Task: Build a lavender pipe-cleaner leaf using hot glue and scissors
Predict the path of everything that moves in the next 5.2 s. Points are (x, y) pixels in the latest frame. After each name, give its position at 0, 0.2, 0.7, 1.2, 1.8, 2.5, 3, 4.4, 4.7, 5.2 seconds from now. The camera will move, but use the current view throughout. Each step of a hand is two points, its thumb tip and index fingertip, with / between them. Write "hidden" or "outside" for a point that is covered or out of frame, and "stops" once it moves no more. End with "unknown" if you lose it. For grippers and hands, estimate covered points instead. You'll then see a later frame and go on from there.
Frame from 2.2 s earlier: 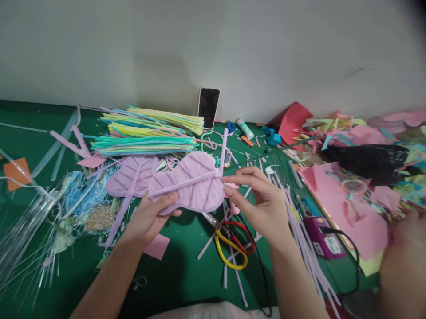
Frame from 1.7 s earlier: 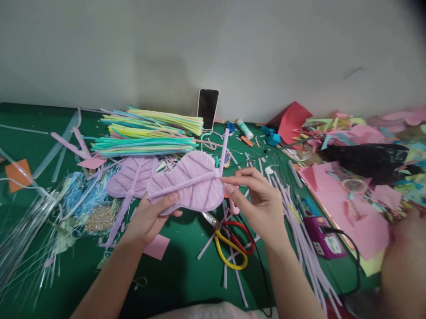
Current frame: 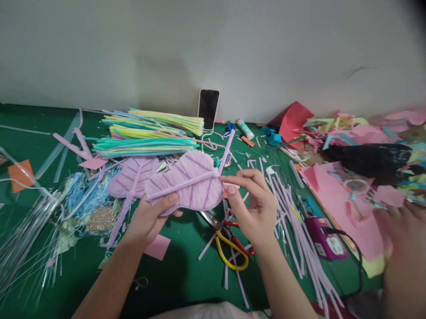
lavender pipe-cleaner leaf with green wire stem: (185, 183) (185, 183) (186, 182) (187, 182) (188, 183) (187, 183) (193, 192) (206, 206) (205, 208) (204, 214)
left hand: (180, 196)/(173, 188) (180, 196)/(174, 188) (180, 194)/(173, 188) (178, 193)/(170, 191) (179, 193)/(172, 192) (171, 191)/(168, 187) (183, 204)/(190, 199) (182, 171)/(188, 172) (196, 180)/(193, 183) (202, 179)/(203, 180)
right hand: (229, 185)/(219, 180) (230, 185)/(219, 181) (230, 187)/(218, 178) (213, 206)/(214, 177) (211, 201)/(213, 176) (221, 188)/(212, 166) (214, 187)/(214, 162) (217, 187)/(207, 170) (216, 191)/(203, 171) (213, 192)/(218, 168)

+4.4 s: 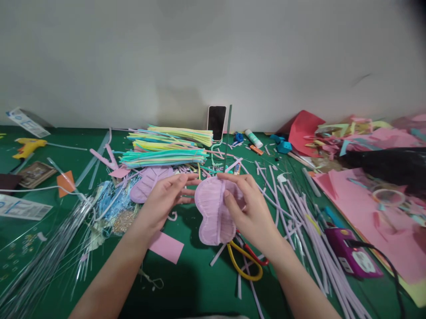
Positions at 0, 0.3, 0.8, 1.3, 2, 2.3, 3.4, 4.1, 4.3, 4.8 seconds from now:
lavender pipe-cleaner leaf with green wire stem: (217, 209) (216, 210) (216, 216) (214, 213) (216, 218) (216, 220) (213, 224) (213, 218) (217, 215) (218, 213)
left hand: (196, 177)/(201, 179) (208, 185)/(205, 188) (213, 184)/(214, 185) (212, 190)/(209, 187) (210, 183)/(218, 190) (199, 172)/(216, 190) (189, 170)/(183, 189) (211, 189)/(199, 194) (200, 172)/(204, 194) (197, 172)/(188, 183)
right hand: (227, 192)/(217, 177) (226, 196)/(214, 178) (223, 196)/(227, 174) (223, 199)/(223, 180) (225, 195)/(232, 177) (224, 199)/(231, 178) (226, 191)/(227, 184) (231, 186)/(231, 179) (234, 186)/(236, 178) (238, 185)/(239, 177)

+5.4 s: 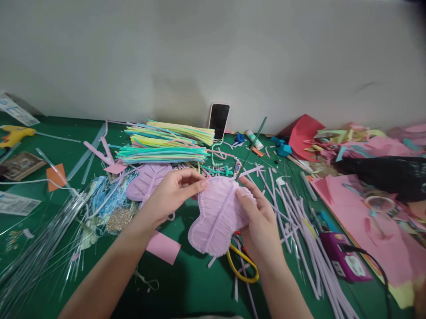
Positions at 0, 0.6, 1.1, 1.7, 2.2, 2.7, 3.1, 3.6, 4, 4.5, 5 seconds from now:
lavender pipe-cleaner leaf with green wire stem: (219, 214) (222, 213) (223, 211) (220, 217) (217, 218) (213, 217) (215, 219) (217, 220) (217, 219) (216, 208) (184, 182)
left hand: (215, 184)/(209, 186) (212, 197)/(208, 196) (214, 193)/(207, 203) (218, 196)/(208, 197) (216, 195)/(208, 200) (213, 192)/(206, 194) (217, 191)/(215, 186) (216, 191)/(218, 185) (219, 199)/(220, 189) (216, 196)/(221, 185) (196, 196)/(211, 191)
right hand: (238, 189)/(239, 179) (245, 187)/(245, 177) (250, 185)/(249, 176) (243, 190)/(242, 181) (234, 193)/(229, 187) (224, 196)/(219, 191) (225, 197)/(219, 200) (227, 196)/(222, 202) (229, 196)/(221, 197) (228, 191)/(221, 191) (243, 194)/(235, 179)

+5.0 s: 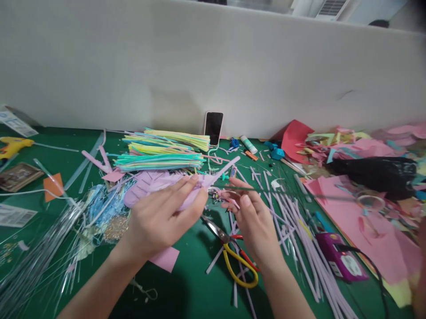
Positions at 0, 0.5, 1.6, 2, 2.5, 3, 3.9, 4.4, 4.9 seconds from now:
lavender pipe-cleaner leaf with green wire stem: (180, 187) (191, 192) (199, 211) (204, 205) (205, 204) (193, 201) (188, 198) (190, 199) (193, 196)
left hand: (192, 201)/(206, 195) (208, 219)/(217, 216) (213, 244)/(229, 242) (216, 247)/(224, 240) (217, 225)/(222, 218) (217, 224)/(218, 216) (215, 223)/(214, 219) (214, 227)/(214, 223) (215, 230)/(214, 229)
right hand: (237, 197)/(229, 183) (218, 210)/(217, 207) (224, 225)/(224, 223) (228, 218)/(226, 220) (228, 219)/(226, 228) (219, 226)/(215, 223) (216, 222)/(221, 214) (216, 228)/(213, 213) (216, 227)/(214, 212)

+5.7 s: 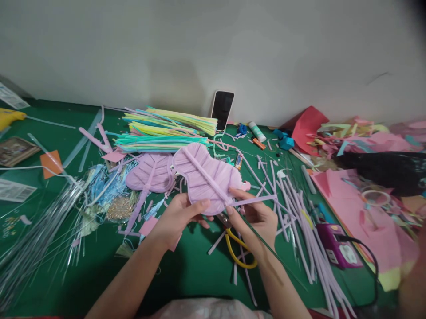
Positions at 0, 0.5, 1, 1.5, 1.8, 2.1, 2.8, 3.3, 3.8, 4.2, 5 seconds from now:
lavender pipe-cleaner leaf with green wire stem: (206, 178) (204, 179) (195, 179) (175, 172) (168, 170) (171, 173) (181, 175) stops
scissors with yellow and red handles: (233, 237) (233, 237) (233, 237) (234, 234) (234, 234) (248, 243) (234, 231) (235, 226) (235, 223) (230, 217) (229, 223)
left hand: (214, 203)/(214, 207) (216, 205)/(215, 209) (216, 210)/(214, 210) (200, 191)/(199, 196) (199, 191)/(197, 193) (194, 187)/(194, 193) (195, 190)/(195, 195) (194, 191)/(196, 196) (199, 196)/(197, 201) (200, 190)/(199, 195) (201, 193)/(200, 196)
right hand: (226, 208)/(228, 191) (223, 210)/(225, 193) (218, 211)/(218, 188) (248, 245)/(242, 225) (248, 249)/(237, 224) (242, 272)/(248, 224) (234, 236)/(231, 221) (234, 232)/(231, 215) (234, 229)/(230, 212) (232, 218)/(227, 207) (227, 222)/(224, 219)

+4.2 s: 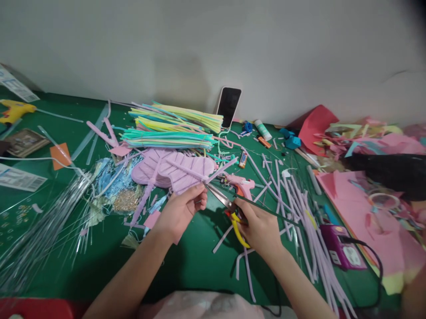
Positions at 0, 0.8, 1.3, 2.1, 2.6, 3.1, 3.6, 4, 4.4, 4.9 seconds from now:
lavender pipe-cleaner leaf with green wire stem: (187, 172) (189, 172) (177, 168) (185, 167) (185, 166) (186, 166) (161, 169) (156, 175) (157, 172) (150, 184)
scissors with yellow and red handles: (234, 214) (232, 219) (236, 239) (259, 251) stops
left hand: (205, 186)/(204, 190) (206, 188)/(204, 192) (201, 182)/(201, 187) (211, 191)/(209, 194) (212, 192)/(209, 194) (214, 196)/(209, 195) (195, 185)/(194, 184) (199, 189)/(193, 183) (203, 188)/(195, 182) (203, 196)/(199, 188)
right hand: (235, 214)/(231, 203) (230, 218)/(227, 215) (224, 280)/(237, 232) (229, 204)/(224, 194) (221, 198)/(218, 192) (221, 198)/(218, 196) (215, 202)/(211, 197) (209, 195)/(205, 192) (213, 194)/(204, 191) (208, 189)/(207, 188)

